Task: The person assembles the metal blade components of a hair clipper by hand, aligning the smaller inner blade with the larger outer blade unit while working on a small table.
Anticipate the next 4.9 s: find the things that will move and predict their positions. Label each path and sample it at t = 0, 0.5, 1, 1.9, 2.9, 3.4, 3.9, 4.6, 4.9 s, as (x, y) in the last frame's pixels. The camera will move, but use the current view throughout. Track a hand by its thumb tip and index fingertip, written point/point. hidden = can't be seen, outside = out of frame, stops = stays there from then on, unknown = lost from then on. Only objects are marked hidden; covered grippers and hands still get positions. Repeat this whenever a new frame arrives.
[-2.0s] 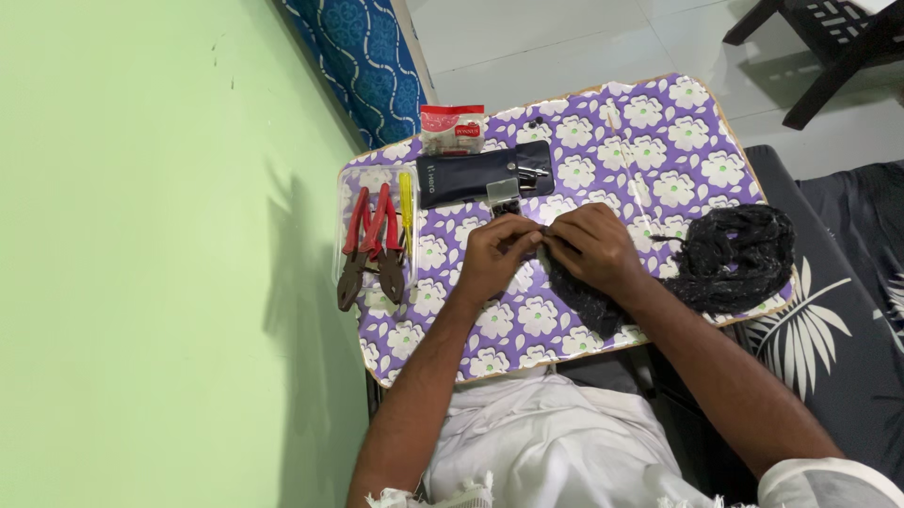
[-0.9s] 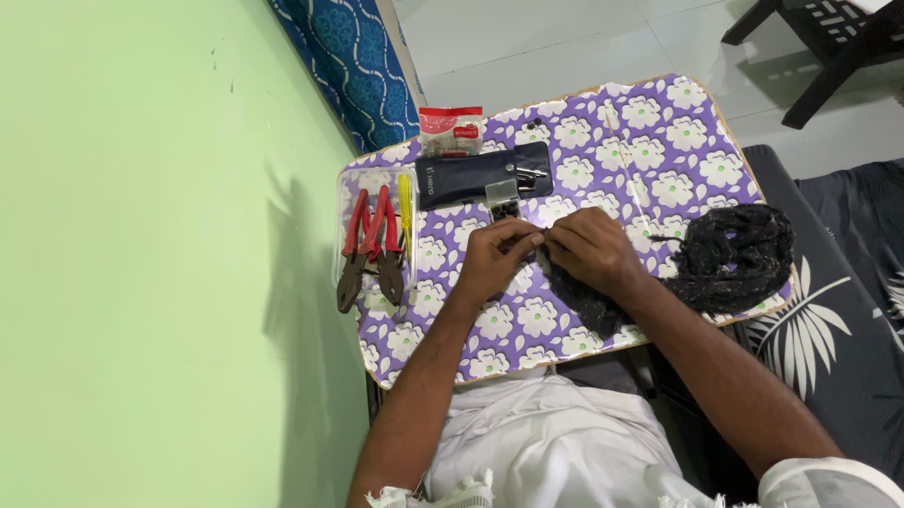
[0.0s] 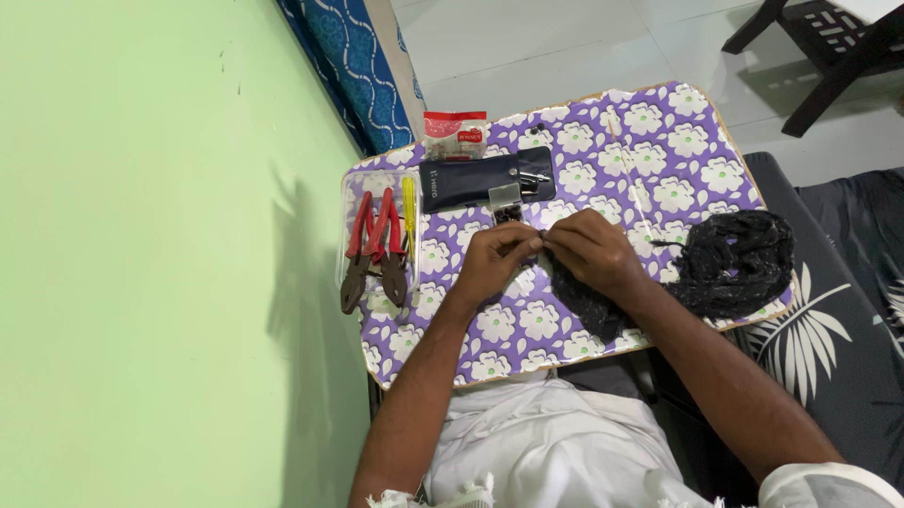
right hand: (548, 245)/(550, 236) (547, 244)/(551, 234) (552, 244)/(556, 231) (550, 248)/(553, 236) (550, 252)/(555, 241) (552, 250)/(553, 238) (551, 246)/(556, 236) (557, 232)/(557, 223) (576, 212)/(580, 207)

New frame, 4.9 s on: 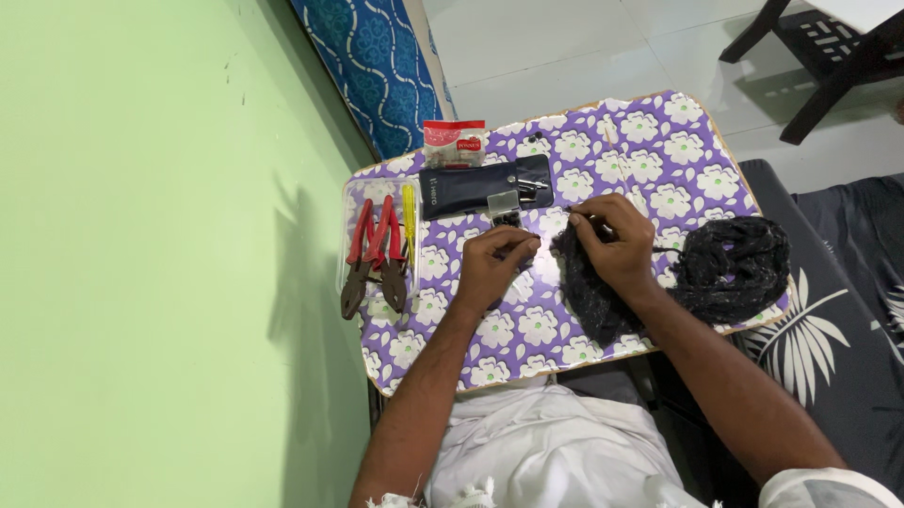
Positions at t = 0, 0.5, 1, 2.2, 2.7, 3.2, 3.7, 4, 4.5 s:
right hand: (573, 214)/(578, 209) (548, 251)/(549, 237) (547, 254)/(549, 242) (551, 249)/(552, 238) (552, 247)/(555, 238) (547, 253)/(551, 241) (552, 240)/(558, 228) (550, 249)/(543, 238) (542, 251)/(546, 243)

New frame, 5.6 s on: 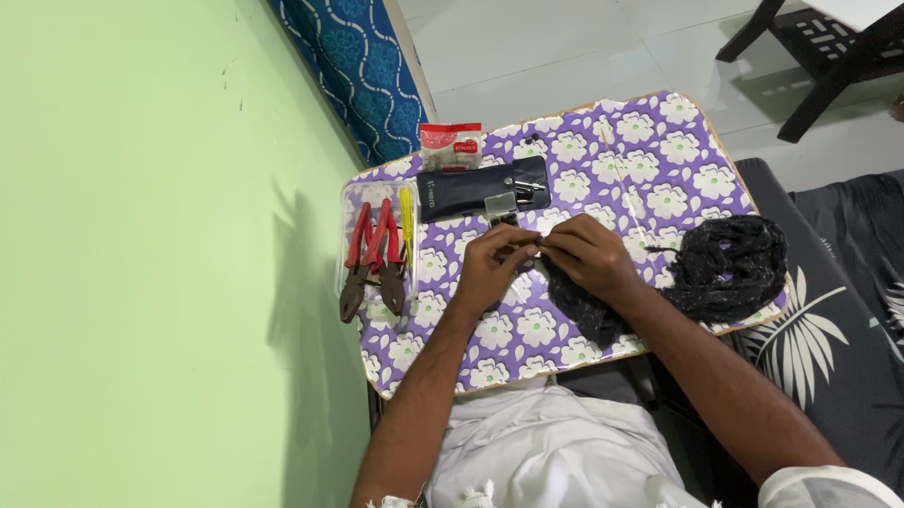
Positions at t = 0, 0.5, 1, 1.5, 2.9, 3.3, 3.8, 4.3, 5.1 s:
black tasselled scarf: (686, 296) (686, 295) (681, 293) (680, 293) (684, 301) (681, 300) (678, 300) (672, 297) (595, 300)
small black bead: (540, 240) (533, 241) (533, 242) (534, 243) hidden hidden (529, 238) (536, 240) (539, 123)
left hand: (534, 252)/(538, 236) (528, 246)/(528, 236) (528, 244)/(529, 242) (530, 246)/(530, 246) (535, 253)/(529, 239) (535, 255)/(535, 245) (529, 246)/(524, 234) (539, 251)/(533, 237) (523, 236)/(482, 196)
right hand: (544, 249)/(548, 239) (546, 250)/(539, 239) (546, 245)/(541, 238) (543, 250)/(543, 245) (543, 253)/(543, 242) (541, 253)/(541, 241) (542, 246)/(539, 226) (550, 243)/(550, 238) (557, 118)/(559, 119)

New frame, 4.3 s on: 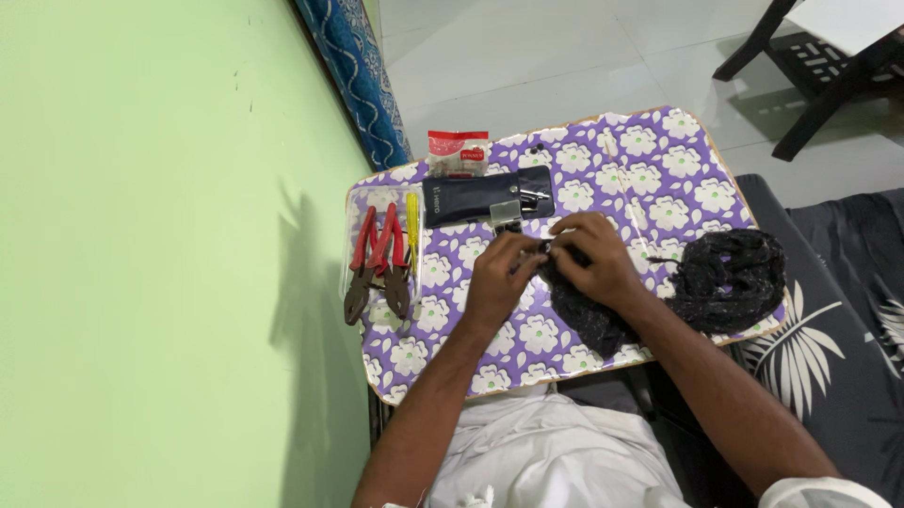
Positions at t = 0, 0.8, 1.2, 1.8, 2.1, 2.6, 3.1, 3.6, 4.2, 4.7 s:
black tasselled scarf: (685, 308) (608, 309) (608, 309) (608, 309) (608, 309) (608, 309) (608, 309) (608, 309) (612, 312) (659, 295)
small black bead: (545, 248) (547, 133) (537, 136) stops
small black bead: hidden hidden hidden hidden hidden (526, 221) (523, 223) (524, 223) (518, 224) (536, 239)
left hand: (546, 260)/(540, 246) (529, 244)/(489, 203) (531, 242)/(489, 201) (526, 245)/(492, 202) (523, 243)/(489, 203) (525, 243)/(490, 202) (525, 243)/(492, 203) (526, 237)/(513, 221) (522, 230)/(515, 214) (537, 248)/(536, 236)
right hand: (556, 252)/(556, 247) (564, 129)/(567, 130) (550, 183)/(550, 178) (529, 226)/(528, 219) (529, 229)/(528, 224) (527, 223)/(531, 216) (526, 224)/(529, 216) (527, 220)/(529, 219) (541, 257)/(544, 237) (567, 226)/(575, 218)

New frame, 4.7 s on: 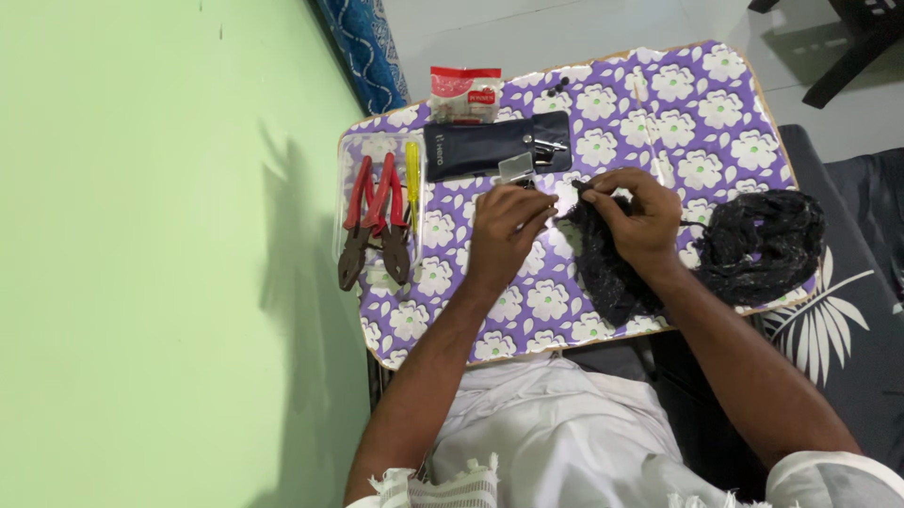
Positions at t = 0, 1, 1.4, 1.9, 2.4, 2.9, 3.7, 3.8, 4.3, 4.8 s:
black tasselled scarf: (709, 279) (741, 296) (738, 298) (730, 293) (726, 290) stops
small black bead: (554, 205) (556, 225) (548, 218) (557, 222) (553, 218) (559, 222) (559, 224) (559, 222) (549, 215) (559, 222)
left hand: (554, 215)/(554, 202) (552, 232)/(555, 220) (542, 225)/(543, 214) (546, 234)/(552, 221) (548, 222)/(547, 210) (559, 233)/(555, 220) (554, 229)/(555, 218) (554, 229)/(553, 216) (547, 221)/(546, 211) (551, 228)/(554, 217)
right hand: (588, 191)/(598, 183) (564, 231)/(566, 215) (557, 227)/(555, 209) (565, 228)/(570, 217) (571, 213)/(570, 194) (564, 229)/(569, 218) (564, 227)/(565, 214) (563, 220)/(569, 210) (563, 224)/(557, 206) (574, 217)/(578, 206)

